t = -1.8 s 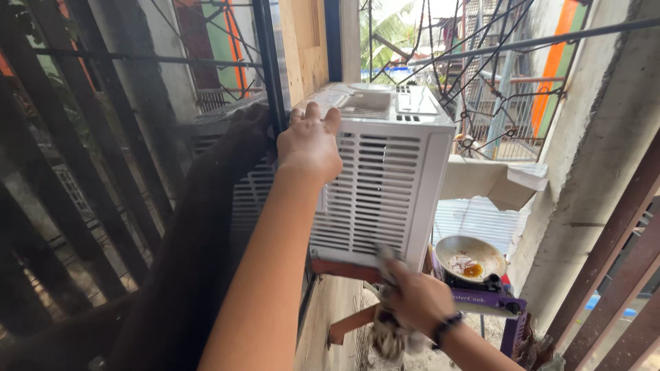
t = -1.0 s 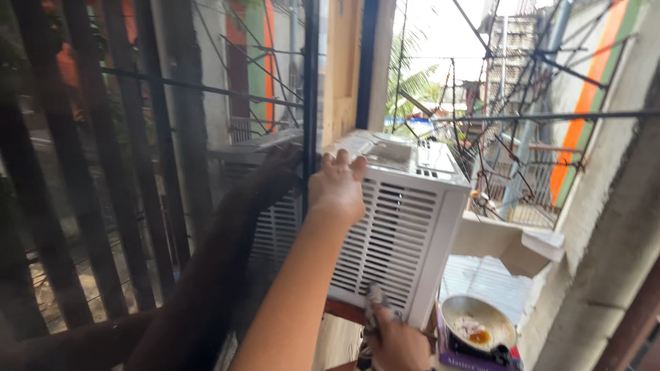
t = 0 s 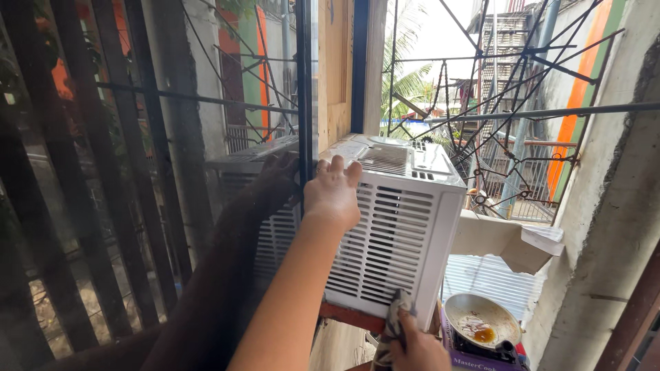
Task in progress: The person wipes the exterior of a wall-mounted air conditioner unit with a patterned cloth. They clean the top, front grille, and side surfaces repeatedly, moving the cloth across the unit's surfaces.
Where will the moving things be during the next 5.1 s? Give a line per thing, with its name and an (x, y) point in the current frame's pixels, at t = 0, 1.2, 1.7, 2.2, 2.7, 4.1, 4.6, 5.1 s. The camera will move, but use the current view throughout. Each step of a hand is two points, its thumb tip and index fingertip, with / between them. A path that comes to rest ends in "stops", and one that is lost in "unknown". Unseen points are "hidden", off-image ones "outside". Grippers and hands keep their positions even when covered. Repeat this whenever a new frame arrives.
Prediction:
black and beige patterned cloth: (394, 325) (390, 323) (377, 357) (380, 353) outside (393, 263) (404, 220) (429, 225)
left hand: (345, 206)/(353, 168) (344, 208)/(353, 168) (346, 205)/(353, 169) (344, 207)/(352, 167) (444, 360)/(446, 364) (442, 282)/(424, 263) (445, 242)/(437, 217) (448, 256)/(443, 236)
right hand: (394, 343)/(400, 301) (397, 332)/(391, 310) (375, 334)/(373, 302) (389, 350)/(373, 313) outside/(455, 362) (437, 182)/(427, 161) (448, 172)/(423, 167) (457, 170)/(422, 167)

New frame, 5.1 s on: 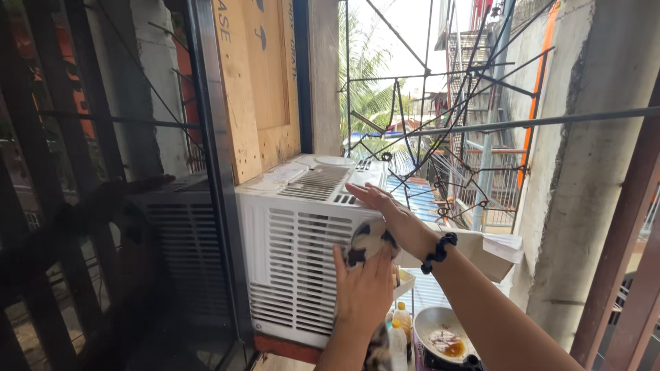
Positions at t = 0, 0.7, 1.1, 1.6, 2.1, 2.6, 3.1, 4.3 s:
black and beige patterned cloth: (369, 247) (362, 228) (361, 275) (358, 263) (350, 360) (341, 361) outside (304, 331)
left hand: (388, 279)/(383, 258) (389, 253)/(382, 230) (381, 300)/(373, 282) (382, 288)/(378, 270) outside/(358, 363) outside/(352, 359) (373, 339)/(329, 343) (343, 348)/(315, 333)
right hand: (377, 193)/(352, 190) (365, 214)/(352, 194) (366, 210)/(348, 198) (380, 187)/(349, 197) (373, 185)/(348, 192) (374, 188)/(348, 192) (370, 196)/(349, 192) (367, 204)/(350, 195)

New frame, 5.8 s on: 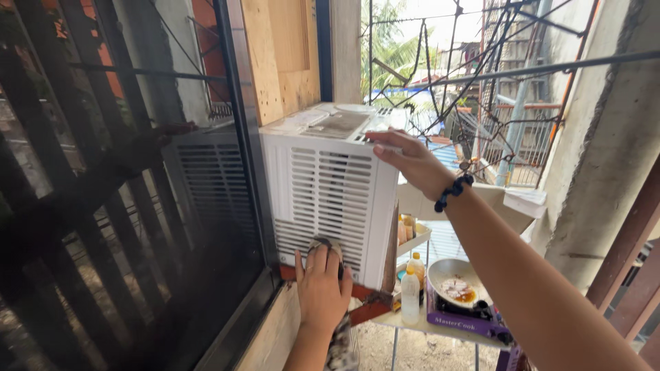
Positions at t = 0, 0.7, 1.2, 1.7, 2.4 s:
black and beige patterned cloth: (328, 258) (331, 250) (348, 239) (333, 198) (341, 214)
left hand: (349, 270)/(337, 254) (360, 271)/(337, 252) (374, 269)/(358, 247) (365, 210)/(333, 195) (362, 236)/(341, 218)

